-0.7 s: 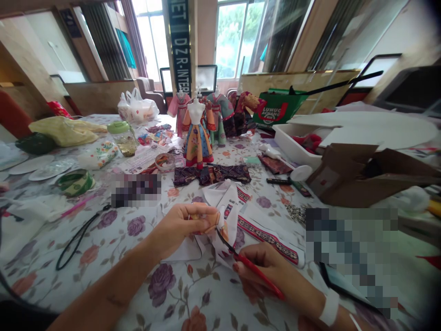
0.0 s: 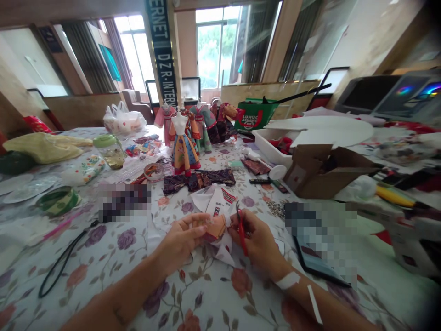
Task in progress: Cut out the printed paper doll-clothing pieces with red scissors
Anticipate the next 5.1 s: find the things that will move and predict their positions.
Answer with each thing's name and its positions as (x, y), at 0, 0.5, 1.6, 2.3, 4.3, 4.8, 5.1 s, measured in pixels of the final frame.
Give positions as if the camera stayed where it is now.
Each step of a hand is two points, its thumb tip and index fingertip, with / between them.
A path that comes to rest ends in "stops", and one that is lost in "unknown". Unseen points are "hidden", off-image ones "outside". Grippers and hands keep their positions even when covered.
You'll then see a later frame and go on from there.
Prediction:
red-handled scissors: (242, 233) (235, 250) (243, 237) (241, 240) (243, 255) (233, 260) (234, 248)
white sheet with orange doll-clothing print: (216, 229) (210, 246) (210, 248) (211, 251) (210, 248) stops
left hand: (208, 226)/(210, 216) (208, 238)/(209, 225) (186, 239)/(187, 239) (205, 238)/(195, 237) (212, 235)/(209, 223) (211, 235)/(208, 223) (208, 233)/(206, 221)
right hand: (229, 229)/(236, 229) (236, 255)/(237, 249) (234, 242)/(240, 239) (230, 243)/(235, 242) (222, 250)/(228, 248) (219, 258)/(230, 261) unknown

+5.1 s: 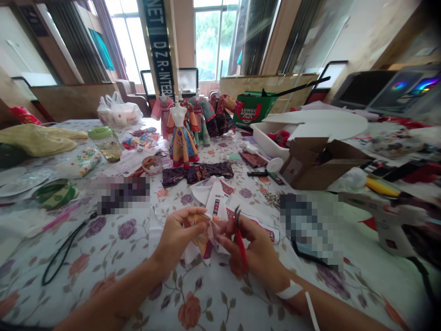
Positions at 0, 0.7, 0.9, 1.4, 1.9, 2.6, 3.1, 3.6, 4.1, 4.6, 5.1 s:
red-handled scissors: (232, 236) (232, 216) (241, 232) (228, 251) (229, 251) (228, 251) stops
white sheet with orange doll-clothing print: (207, 235) (210, 226) (208, 224) (206, 223) (206, 224) stops

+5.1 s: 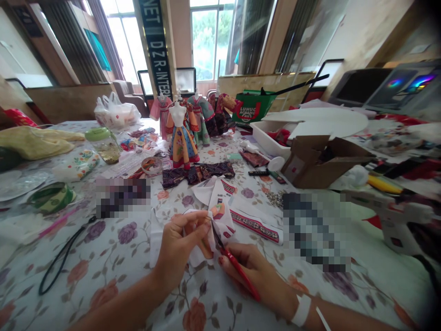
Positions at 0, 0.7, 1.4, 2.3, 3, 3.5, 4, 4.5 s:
white sheet with orange doll-clothing print: (209, 230) (210, 233) (209, 233) (209, 233) (204, 229) (202, 233) stops
left hand: (210, 224)/(210, 215) (210, 224)/(211, 216) (210, 224)/(210, 217) (210, 225)/(208, 217) (204, 218)/(204, 213) (201, 227)/(208, 214) (204, 231)/(209, 216) (206, 233)/(212, 218)
right hand: (214, 258)/(231, 273) (213, 258)/(231, 272) (213, 256)/(230, 271) (213, 258)/(233, 273) (222, 259)/(240, 272) (225, 264)/(245, 273) (226, 266)/(245, 275) (225, 264)/(246, 270)

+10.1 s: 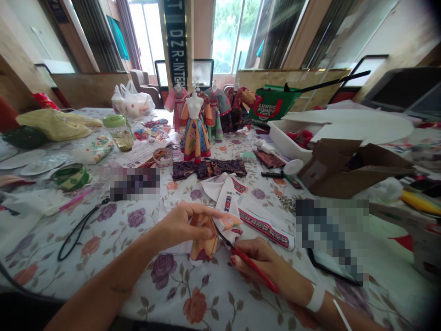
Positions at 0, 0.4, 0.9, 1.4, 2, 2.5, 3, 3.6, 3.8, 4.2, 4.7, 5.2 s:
left hand: (215, 234)/(223, 215) (215, 235)/(226, 217) (218, 239)/(226, 220) (219, 238)/(226, 218) (217, 239)/(225, 219) (215, 224)/(219, 209) (213, 216)/(218, 212) (215, 227)/(219, 215) (214, 229)/(219, 216) (216, 233)/(222, 217) stops

